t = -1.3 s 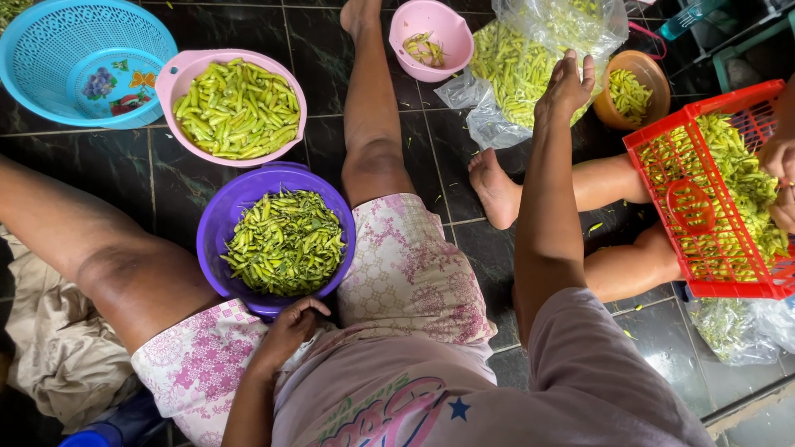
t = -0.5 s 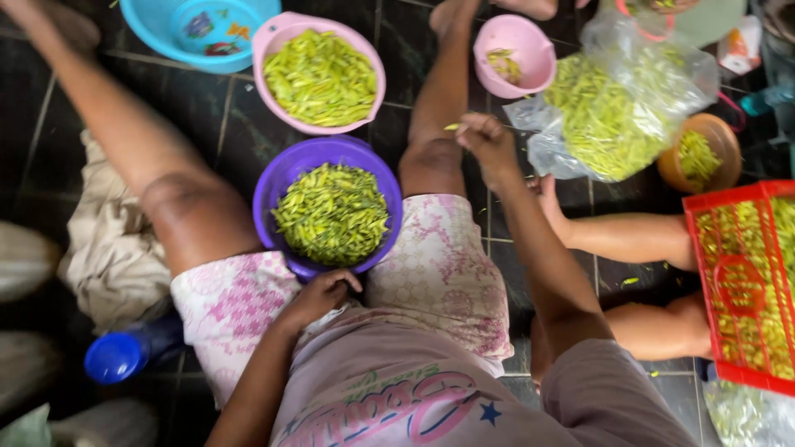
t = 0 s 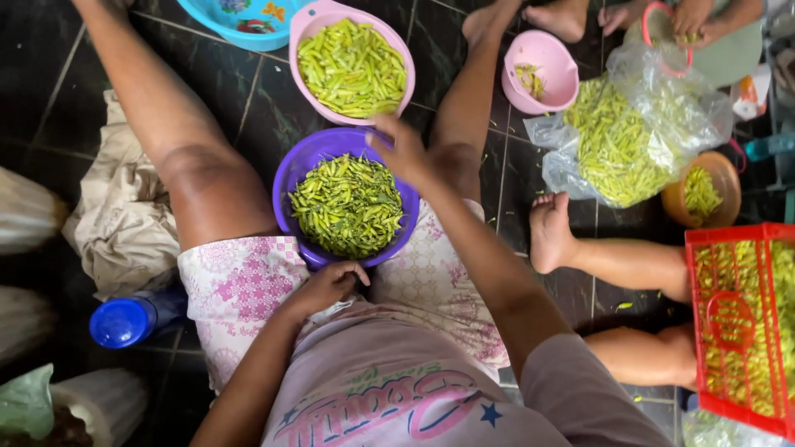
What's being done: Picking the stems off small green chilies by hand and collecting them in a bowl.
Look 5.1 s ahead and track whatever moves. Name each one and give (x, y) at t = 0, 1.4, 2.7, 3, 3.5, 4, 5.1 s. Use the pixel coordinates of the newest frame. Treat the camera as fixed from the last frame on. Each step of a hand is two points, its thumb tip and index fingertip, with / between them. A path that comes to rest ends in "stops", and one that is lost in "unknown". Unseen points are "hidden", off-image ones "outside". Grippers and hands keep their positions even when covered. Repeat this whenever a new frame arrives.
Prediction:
left hand: (352, 279)/(367, 282) (349, 282)/(365, 283) (349, 286)/(364, 289) (350, 283)/(365, 286) (347, 287)/(362, 289) (363, 276)/(377, 279) (372, 275)/(386, 280)
right hand: (369, 139)/(369, 122) (351, 107)/(347, 74) (476, 97)/(478, 77) (387, 174)/(382, 151) (390, 184)/(388, 163) (403, 181)/(394, 169) (393, 217)/(384, 193)

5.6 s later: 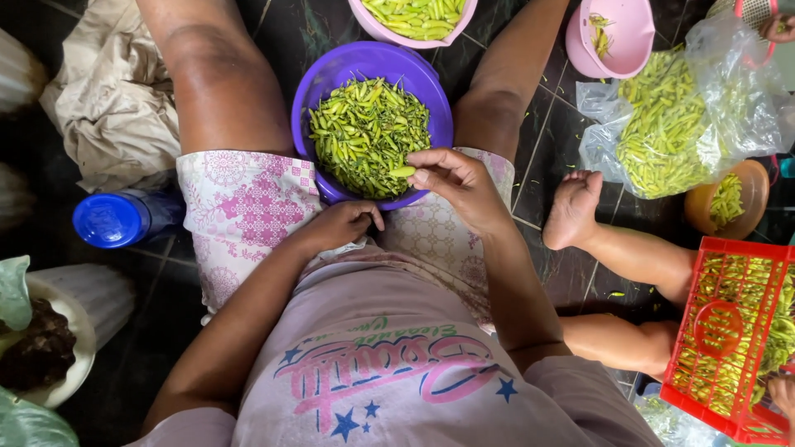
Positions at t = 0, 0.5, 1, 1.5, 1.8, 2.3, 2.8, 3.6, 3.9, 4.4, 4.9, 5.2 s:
small green chili: (402, 171) (370, 209) (367, 210) (372, 214) (371, 211) (369, 210) (370, 210) hidden hidden hidden hidden hidden
small green chili: hidden hidden hidden hidden hidden hidden (384, 203) (367, 212) stops
right hand: (419, 176)/(412, 156) (379, 205)/(375, 197) (377, 208)/(378, 205) (384, 188)/(381, 180) (361, 146)/(353, 128) (364, 144)/(361, 135) (388, 205)/(386, 194) (371, 214)/(372, 213) (399, 173)/(392, 163) (383, 188)/(384, 172) (402, 170)/(405, 163) (382, 197)/(384, 191)

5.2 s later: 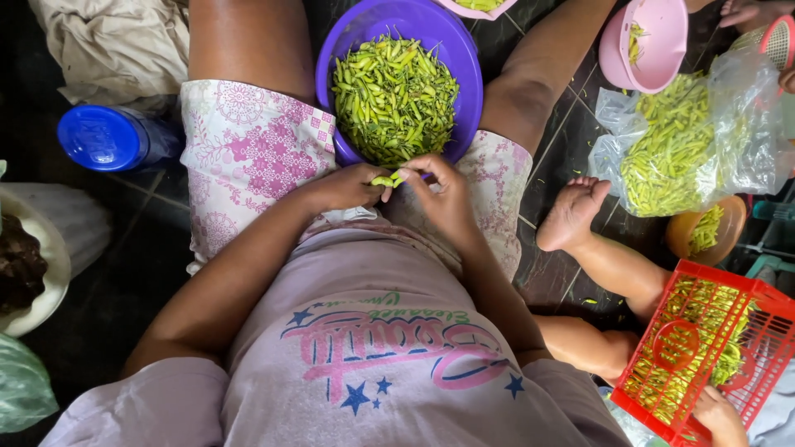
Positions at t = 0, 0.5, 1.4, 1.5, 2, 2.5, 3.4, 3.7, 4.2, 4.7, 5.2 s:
right hand: (402, 170)/(404, 165) (397, 179)/(393, 178) (392, 175)/(387, 171) (391, 177)/(386, 173) (385, 179)/(382, 173) (399, 184)/(402, 169) (421, 159)/(419, 157) (377, 198)/(381, 165) (382, 176)/(378, 168) outside (412, 134)/(406, 114)

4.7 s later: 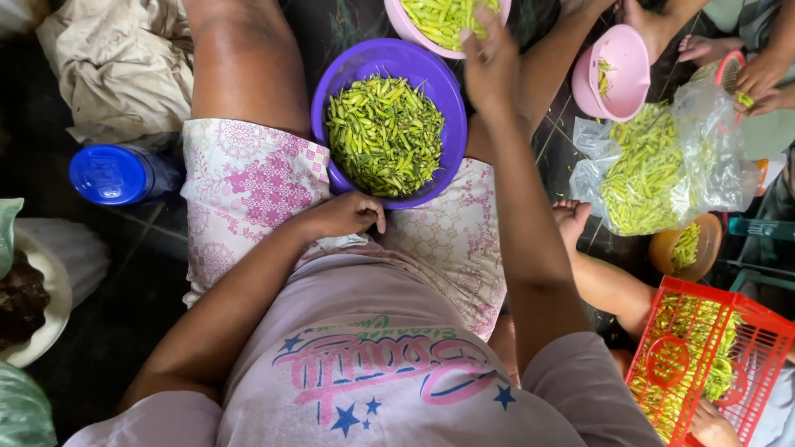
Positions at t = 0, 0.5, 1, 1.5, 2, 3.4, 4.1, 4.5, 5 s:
small green chili: hidden hidden hidden hidden (403, 179) (389, 210) (373, 219) stops
left hand: (372, 219)/(382, 233) (375, 218)/(383, 233) (374, 219)/(383, 234) (371, 218)/(378, 232) (371, 219)/(378, 234) (372, 219)/(379, 232) (366, 227)/(362, 242) (368, 224)/(364, 239) (369, 224)/(369, 240)
right hand: (462, 40)/(469, 15) (400, 164)/(395, 146) (414, 132)/(407, 116) (387, 176)/(385, 167) (411, 191)/(409, 175) (407, 214)/(397, 199) (380, 220)/(382, 218) (420, 161)/(417, 149) (401, 170)/(396, 164)

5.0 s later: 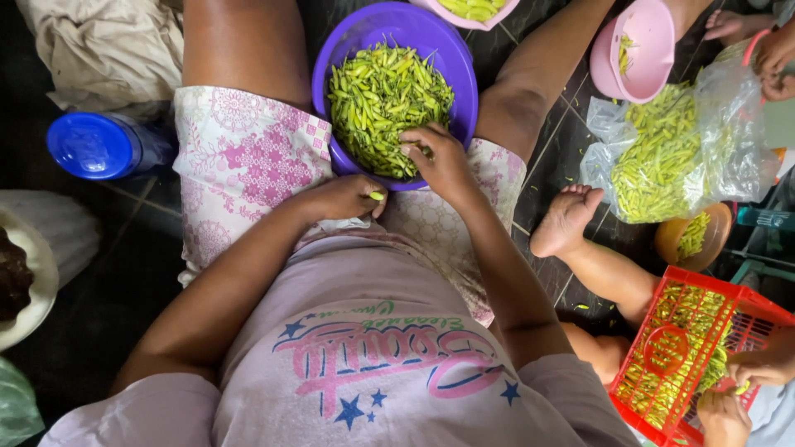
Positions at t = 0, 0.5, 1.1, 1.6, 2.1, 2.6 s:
small green chili: hidden hidden hidden (395, 193) (379, 187) (387, 189)
right hand: (408, 144)/(402, 137) (435, 168)/(420, 152) (417, 159)/(420, 150) (412, 197)/(400, 187) (389, 187)/(383, 182) (397, 191)/(398, 183)

